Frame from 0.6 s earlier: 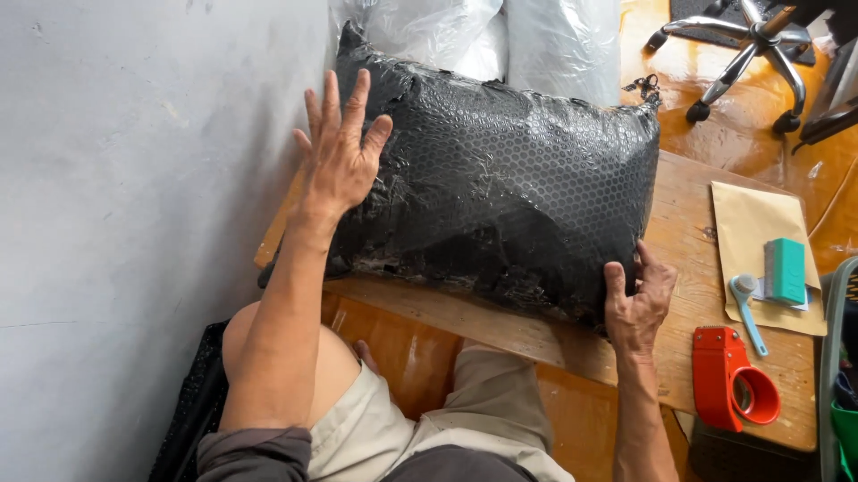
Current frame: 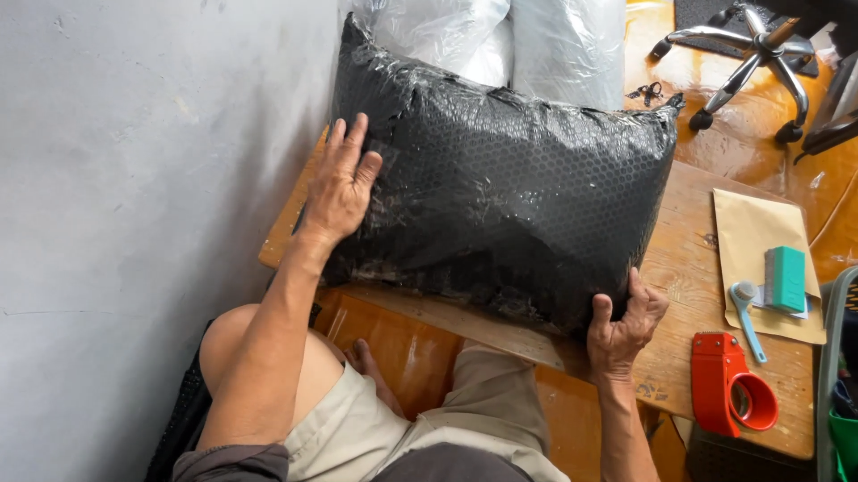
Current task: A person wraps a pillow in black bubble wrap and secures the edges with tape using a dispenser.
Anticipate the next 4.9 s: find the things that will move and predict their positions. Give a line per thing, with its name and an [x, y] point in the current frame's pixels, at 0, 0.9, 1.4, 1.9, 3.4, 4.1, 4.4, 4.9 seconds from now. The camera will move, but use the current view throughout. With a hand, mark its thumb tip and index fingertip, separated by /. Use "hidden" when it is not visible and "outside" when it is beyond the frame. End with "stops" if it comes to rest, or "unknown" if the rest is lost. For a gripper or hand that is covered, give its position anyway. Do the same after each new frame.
pillow wrapped in black bubble wrap: [488, 198] [493, 212] [528, 214] [540, 208] [538, 182] [588, 212] [566, 210] [543, 211]
left hand: [380, 155]/[365, 115] [424, 272]/[356, 232] [511, 339]/[490, 271] [513, 294]/[502, 225] [383, 124]/[484, 147] [585, 309]/[589, 236] [541, 303]/[540, 230] [546, 296]/[548, 230]
right hand: [597, 301]/[634, 269] [596, 176]/[636, 145] [534, 179]/[572, 135] [521, 189]/[555, 138] [622, 255]/[614, 219] [683, 313]/[695, 275] [520, 297]/[549, 227] [655, 112]/[677, 97]

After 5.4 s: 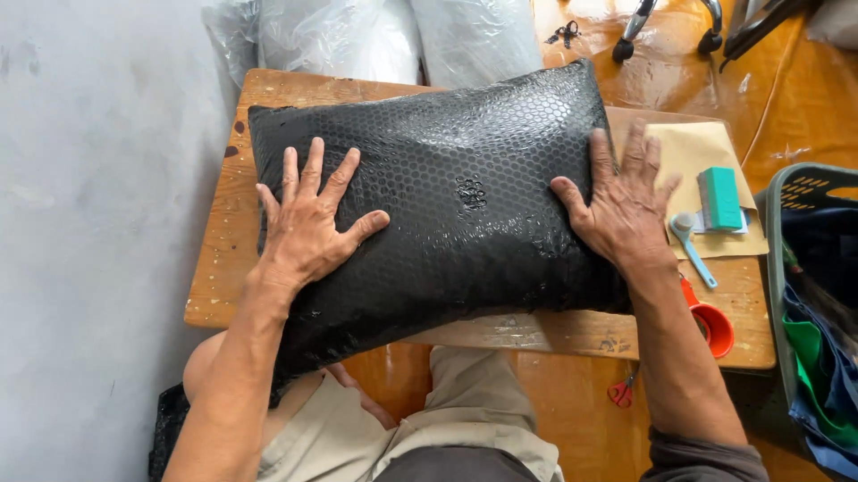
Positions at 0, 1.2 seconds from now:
left hand: [387, 217]/[357, 155] [376, 178]/[315, 121]
right hand: [555, 178]/[601, 134] [550, 131]/[594, 95]

